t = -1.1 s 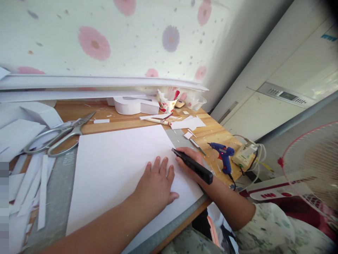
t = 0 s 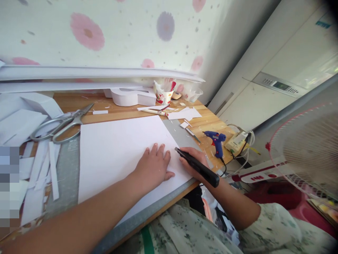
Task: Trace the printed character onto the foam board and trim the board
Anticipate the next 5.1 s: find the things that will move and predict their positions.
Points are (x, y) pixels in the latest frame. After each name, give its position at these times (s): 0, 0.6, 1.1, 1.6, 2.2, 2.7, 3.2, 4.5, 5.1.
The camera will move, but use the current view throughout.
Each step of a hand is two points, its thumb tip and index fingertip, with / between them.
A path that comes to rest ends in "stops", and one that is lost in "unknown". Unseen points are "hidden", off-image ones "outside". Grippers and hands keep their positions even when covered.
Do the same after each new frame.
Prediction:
black utility knife: (198, 167) (206, 181) (214, 198) (219, 217) (216, 223) (218, 223) (230, 221) (188, 138) (188, 144)
right hand: (182, 160)/(180, 151) (188, 171)/(187, 162) (195, 185)/(192, 174) (201, 197)/(198, 185) (199, 200)/(201, 190) (199, 200)/(203, 191) (207, 199)/(210, 188) (173, 134)/(172, 131) (174, 140)/(172, 137)

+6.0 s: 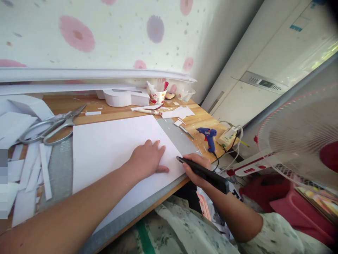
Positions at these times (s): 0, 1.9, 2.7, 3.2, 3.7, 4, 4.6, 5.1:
white foam board sheet: (124, 156) (124, 156) (138, 157) (128, 145) (104, 127) (102, 136) (96, 141) (99, 136)
black utility knife: (203, 174) (197, 175) (203, 167) (210, 163) (215, 162) (197, 169) (192, 172) (195, 169)
left hand: (169, 169)/(165, 147) (141, 155)/(135, 143) (80, 216)/(71, 193) (48, 222)/(31, 192) outside (96, 180)/(104, 167) (122, 175)/(113, 156) (123, 178)/(115, 156)
right hand: (185, 164)/(183, 160) (188, 159)/(188, 145) (187, 158)/(192, 146) (186, 154)/(189, 144) (186, 152)/(189, 138) (170, 156)/(175, 142) (163, 159)/(168, 144) (166, 162)/(168, 146)

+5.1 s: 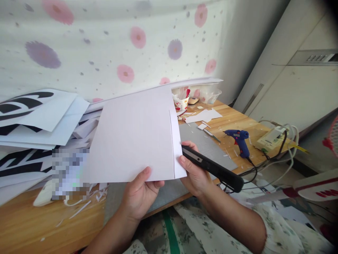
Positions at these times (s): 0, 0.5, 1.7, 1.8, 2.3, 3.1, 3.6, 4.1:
white foam board sheet: (137, 138) (137, 137) (89, 138) (90, 143) (86, 144) (84, 143) (85, 143) (81, 142)
black utility knife: (210, 167) (213, 166) (228, 196) (227, 199) (218, 198) stops
right hand: (181, 158)/(185, 146) (183, 159)/(185, 148) (199, 176)/(190, 156) (193, 174)/(187, 159) (181, 171)/(181, 160) stops

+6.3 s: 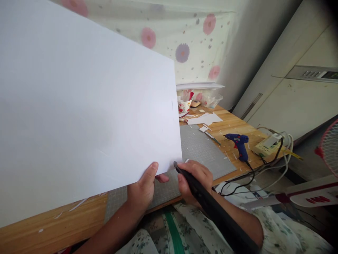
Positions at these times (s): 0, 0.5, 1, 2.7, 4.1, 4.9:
white foam board sheet: (98, 109) (107, 116) (96, 119) (141, 145) (151, 149) (174, 156)
black utility knife: (211, 204) (212, 153) (232, 156) hidden hidden hidden
left hand: (155, 164)/(159, 172) (162, 167)/(165, 181) (155, 163)/(155, 165) (148, 178)/(145, 183) (143, 186)/(146, 169) (174, 230)/(187, 209)
right hand: (181, 178)/(179, 170) (183, 166)/(182, 167) (196, 156)/(193, 157) (207, 148)/(205, 135) (190, 146)/(187, 141) (197, 142)/(198, 143)

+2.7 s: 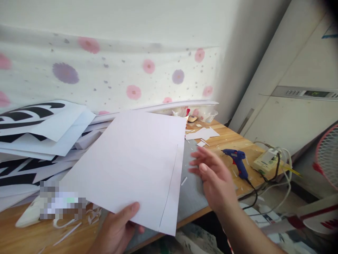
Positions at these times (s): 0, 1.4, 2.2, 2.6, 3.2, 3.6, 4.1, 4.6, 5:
white foam board sheet: (138, 164) (149, 167) (170, 176) (164, 178) (157, 181) stops
black utility knife: hidden hidden hidden hidden (195, 157) (201, 172) (202, 167) (214, 148) (212, 168)
left hand: (144, 202)/(141, 208) (139, 211)/(143, 190) outside/(187, 239) (140, 242)/(152, 211) (147, 226)/(156, 200) (146, 215)/(157, 200) (173, 224)/(186, 195) (182, 224)/(190, 188) (181, 233)/(201, 202)
right hand: (202, 168)/(200, 153) (187, 164)/(184, 159) (195, 159)/(196, 160) unknown

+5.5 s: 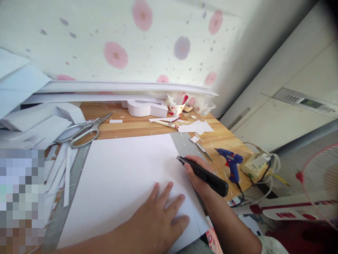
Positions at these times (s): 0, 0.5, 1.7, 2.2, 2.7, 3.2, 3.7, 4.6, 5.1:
black utility knife: (204, 176) (199, 174) (226, 210) (209, 150) (200, 144) (200, 144) (198, 145) (201, 143) (199, 157)
left hand: (168, 242)/(189, 219) (170, 232)/(186, 217) outside/(188, 216) outside/(180, 198) (173, 250)/(179, 198) (167, 248)/(179, 199) (162, 244)/(179, 199) (162, 245)/(178, 198) (174, 242)/(178, 201)
right hand: (187, 164)/(186, 159) (183, 165)/(181, 160) (201, 195)/(199, 189) (196, 148)/(190, 142) (186, 145)/(190, 146) (185, 145)/(189, 147) (183, 146)/(186, 148) (187, 144)/(191, 146) (189, 149)/(188, 144)

